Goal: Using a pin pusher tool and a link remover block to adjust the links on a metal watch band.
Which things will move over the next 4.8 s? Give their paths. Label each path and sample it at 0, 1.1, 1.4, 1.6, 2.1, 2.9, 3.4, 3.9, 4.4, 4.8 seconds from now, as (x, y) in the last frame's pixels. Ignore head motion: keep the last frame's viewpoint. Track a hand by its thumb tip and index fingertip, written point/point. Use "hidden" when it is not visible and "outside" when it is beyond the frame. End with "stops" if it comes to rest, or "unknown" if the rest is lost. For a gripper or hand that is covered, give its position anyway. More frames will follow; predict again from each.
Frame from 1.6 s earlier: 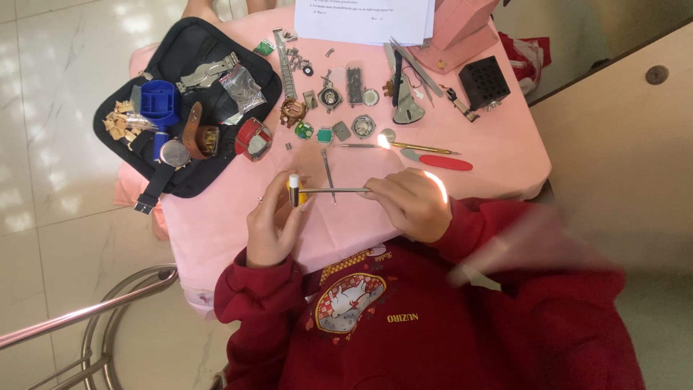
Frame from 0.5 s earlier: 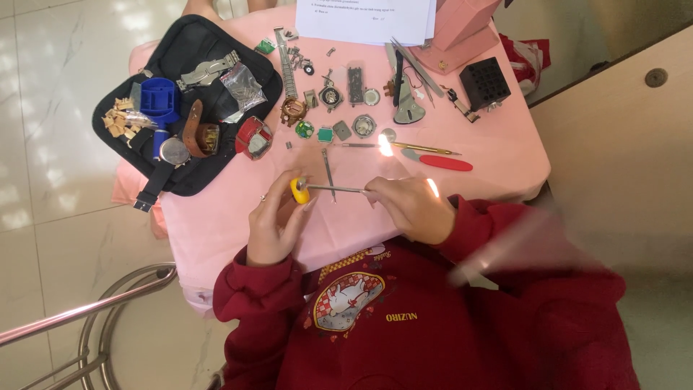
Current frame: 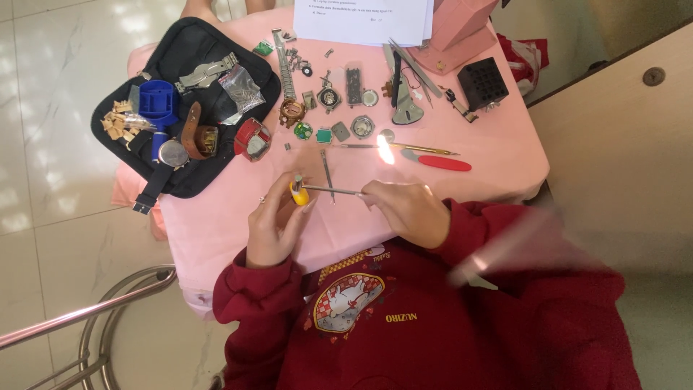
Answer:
small watchmaker's hammer: (338, 191) (342, 197) (340, 188) (340, 192) (337, 187) (344, 183) (346, 185) (341, 174) (346, 185) hidden
yellow-handled pry knife: (299, 193) (298, 189) (300, 194) (299, 193) (301, 193) (303, 192) (302, 191) (288, 184) (289, 181) (314, 174)
left hand: (309, 204)/(298, 175) (310, 204)/(298, 173) (312, 204)/(299, 173) (310, 203)/(300, 172) (312, 203)/(299, 170) (312, 203)/(300, 173) (312, 202)/(301, 171) (299, 193)/(286, 161) stops
right hand: (373, 194)/(365, 200) (377, 194)/(368, 191) (374, 188)/(363, 187) (374, 186)/(365, 183) (369, 184)/(362, 183) (378, 182)/(369, 179) (380, 184)/(369, 182) (372, 181)/(366, 188) (337, 186)/(339, 154) (307, 176)/(302, 155)

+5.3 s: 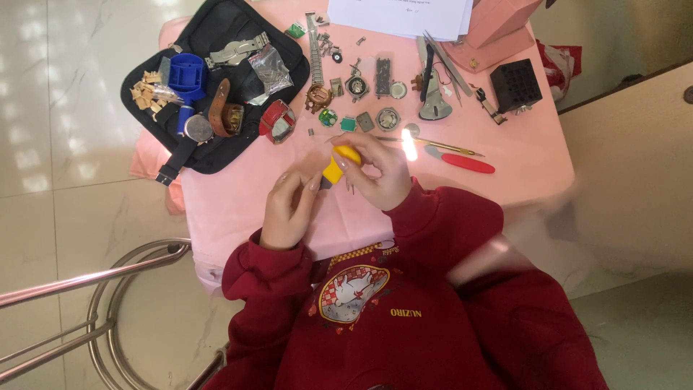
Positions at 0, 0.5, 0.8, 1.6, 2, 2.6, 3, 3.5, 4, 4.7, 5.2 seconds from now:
yellow-handled pry knife: (338, 166) (338, 166) (337, 169) (340, 174) (335, 184) (327, 179) (330, 193) (334, 191) (336, 189) stops
small silver watch case: (317, 182) (316, 187) (310, 188) (307, 187) (297, 184) (298, 190) (313, 191) stops
left hand: (316, 181)/(315, 192) (313, 181)/(315, 203) (305, 176)/(312, 197) (298, 177)/(310, 195) (280, 173)/(296, 191) (282, 175)/(301, 196) (305, 179)/(315, 194) (309, 180)/(317, 188) (312, 188)/(317, 188) (326, 192)/(316, 185) (317, 192)/(322, 192)
right hand: (342, 158)/(335, 141) (336, 167)/(336, 142) (335, 170)/(338, 144) (342, 175)/(349, 151) (335, 190)/(353, 169) (319, 183)/(327, 163) (309, 205)/(310, 180) (316, 196)/(316, 178) (318, 193)/(320, 180) (325, 188)/(326, 179) (326, 192)/(327, 184)

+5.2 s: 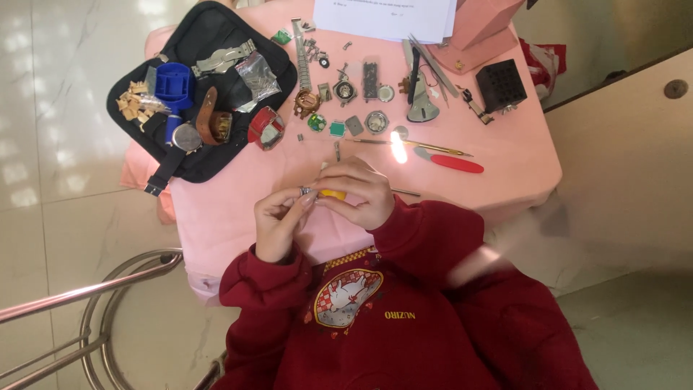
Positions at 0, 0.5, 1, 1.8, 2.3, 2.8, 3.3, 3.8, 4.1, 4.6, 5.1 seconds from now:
right hand: (316, 195)/(316, 188) (316, 204)/(319, 189) (314, 201)/(316, 186) (318, 206)/(318, 189) (311, 216)/(313, 196) (314, 211)/(314, 192) (316, 200)/(315, 186) (315, 191)/(314, 180) (315, 193)/(312, 181) (312, 194)/(312, 181) (318, 190)/(313, 180)

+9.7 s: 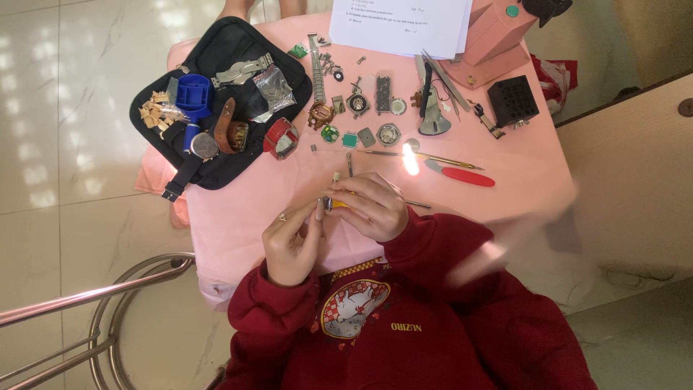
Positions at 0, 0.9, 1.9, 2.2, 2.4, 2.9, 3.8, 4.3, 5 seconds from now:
small silver watch case: (327, 204) (328, 204) (328, 203) (329, 205) (330, 204) (329, 203) (327, 203) (332, 205) (333, 217)
right hand: (330, 205)/(330, 194) (330, 204)/(329, 196) (330, 205)/(330, 194) (331, 209)/(331, 196) (330, 209)/(331, 197) (330, 205)/(331, 194) (327, 207)/(329, 195) (333, 209)/(331, 198) (336, 216)/(339, 207)

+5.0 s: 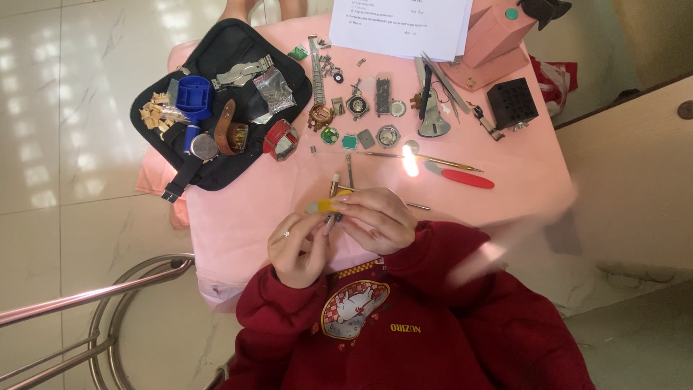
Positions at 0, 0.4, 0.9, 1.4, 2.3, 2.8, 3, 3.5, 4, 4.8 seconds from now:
small silver watch case: (334, 218) (334, 217) (320, 215) (308, 212) (316, 217) (323, 224) (324, 225) (322, 223) (321, 220) (320, 213)
left hand: (326, 218)/(330, 216) (331, 215)/(333, 212) (308, 212)/(317, 211) (300, 208)/(318, 198) (311, 214)/(311, 214) (318, 223)/(319, 225) (321, 223)/(322, 225) (318, 226)/(319, 228) (316, 223)/(317, 223) (317, 218)/(323, 214)
right hand: (337, 217)/(340, 208) (338, 210)/(333, 208) (323, 213)/(317, 205) (314, 211)/(306, 203) (318, 223)/(317, 208) (319, 223)/(317, 212) (325, 223)/(322, 212) (319, 231)/(322, 215) (324, 217)/(319, 210) (321, 217)/(322, 203)

